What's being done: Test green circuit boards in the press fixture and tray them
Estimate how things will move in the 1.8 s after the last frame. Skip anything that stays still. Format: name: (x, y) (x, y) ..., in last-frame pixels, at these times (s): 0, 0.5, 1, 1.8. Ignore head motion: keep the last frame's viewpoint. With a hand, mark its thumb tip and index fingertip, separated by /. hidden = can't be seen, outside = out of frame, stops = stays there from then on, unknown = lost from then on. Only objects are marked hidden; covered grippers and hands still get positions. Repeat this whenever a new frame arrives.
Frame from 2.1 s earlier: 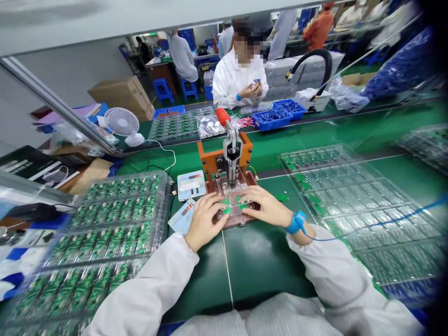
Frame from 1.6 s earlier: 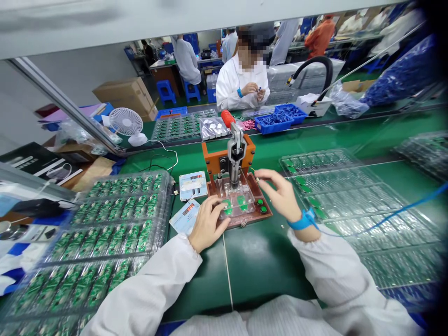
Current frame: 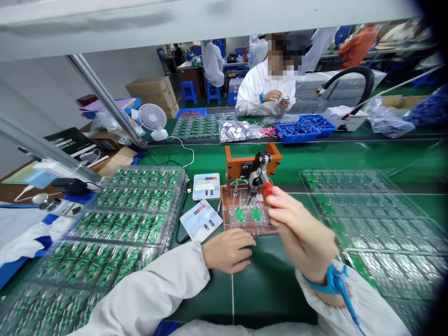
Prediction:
left hand: (252, 262)/(249, 258) (252, 267)/(250, 261) (216, 216)/(214, 190) (211, 226)/(206, 191)
right hand: (274, 219)/(268, 210) (256, 215)/(268, 213) (258, 216)/(264, 216) (260, 215)/(261, 216)

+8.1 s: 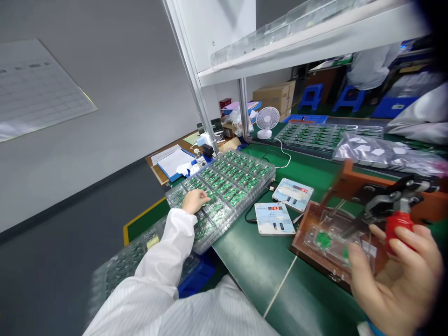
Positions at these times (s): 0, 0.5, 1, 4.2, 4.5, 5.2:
red-handled press lever: hidden (401, 235) (401, 235) (401, 235) (401, 241) outside
green oval circuit board: (209, 199) (290, 280) (305, 314) hidden hidden hidden
green oval circuit board: hidden (297, 280) (331, 330) (330, 314) stops
left hand: (209, 198)/(205, 199) (291, 289)/(282, 277) (296, 315)/(297, 306) (302, 293)/(294, 294) (301, 296)/(296, 298) (303, 302)/(297, 305)

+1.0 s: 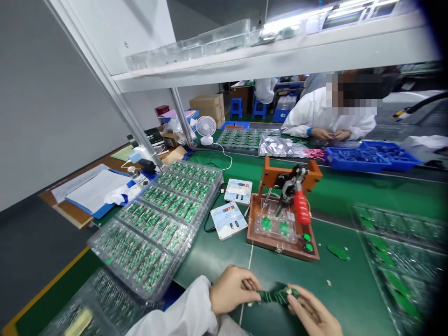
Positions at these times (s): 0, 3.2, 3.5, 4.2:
red-handled press lever: (302, 208) (302, 208) (302, 213) (312, 131)
green oval circuit board: (286, 296) (283, 283) stops
left hand: (263, 303)/(262, 293) (263, 279)/(257, 284) (263, 282)/(260, 287) (265, 287)/(262, 293)
right hand: (289, 296)/(286, 287) (321, 217)/(309, 195) (302, 221)/(293, 201) (315, 106)/(297, 121)

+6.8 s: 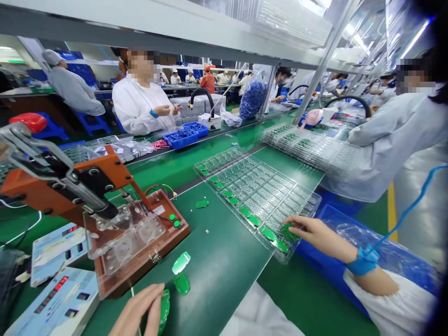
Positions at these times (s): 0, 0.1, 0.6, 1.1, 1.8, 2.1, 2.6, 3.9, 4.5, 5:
red-handled press lever: (29, 123) (29, 123) (29, 123) (29, 123) (29, 123) (29, 123) (29, 123) (29, 123) hidden (23, 221)
green oval circuit board: (291, 234) (290, 235) (276, 239) (276, 239) (276, 239) hidden hidden hidden hidden hidden
green oval circuit board: hidden hidden (157, 315) (157, 316) (111, 282) (117, 256) (118, 255) (109, 260) stops
green oval circuit board: (181, 262) (181, 262) (181, 262) (178, 270) (182, 259) (186, 250) (159, 230) (134, 243) stops
right hand: (288, 228)/(283, 227) (287, 228)/(281, 225) (263, 220)/(259, 212) (186, 276)/(176, 272) (185, 256)/(181, 260) (193, 245)/(186, 250) (158, 227)/(157, 218) (113, 165)/(117, 149) unknown

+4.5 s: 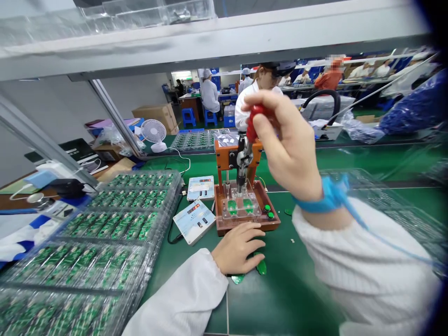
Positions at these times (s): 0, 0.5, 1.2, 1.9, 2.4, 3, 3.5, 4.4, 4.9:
red-handled press lever: (255, 119) (249, 164) (252, 170) stops
left hand: (265, 257)/(267, 249) (265, 254)/(267, 249) (207, 200)/(215, 216) (207, 218)/(204, 192) (208, 222)/(206, 194) (202, 225)/(200, 194) (202, 226)/(201, 194) (178, 180)/(175, 181) (178, 180)/(175, 180)
right hand: (256, 112)/(240, 97) (255, 183)/(246, 171) (254, 188)/(250, 174) stops

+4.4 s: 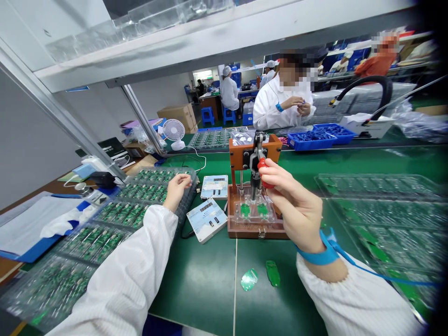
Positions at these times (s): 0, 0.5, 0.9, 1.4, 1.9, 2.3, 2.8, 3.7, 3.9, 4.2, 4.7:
red-handled press lever: (265, 171) (264, 172) (264, 172) (264, 171) (264, 170) (264, 171) (264, 171) (266, 174) (277, 131) (259, 101) (256, 113)
left hand: (192, 177)/(189, 178) (192, 177)/(190, 177) (190, 177)/(190, 176) (193, 178)/(192, 177) (194, 178)/(192, 178) (193, 178)/(192, 178) (195, 178)/(193, 179) (196, 180)/(195, 180) (195, 180)/(195, 180) (196, 181)/(196, 181) (221, 191)/(224, 191)
right hand: (268, 190)/(261, 177) (268, 190)/(263, 178) (268, 190)/(263, 178) (267, 190)/(262, 179) (268, 190)/(263, 179) (268, 190)/(263, 179) (268, 190)/(261, 179) (264, 188)/(259, 170) (279, 130)/(265, 112) (255, 84)/(245, 97) (281, 177)/(279, 171)

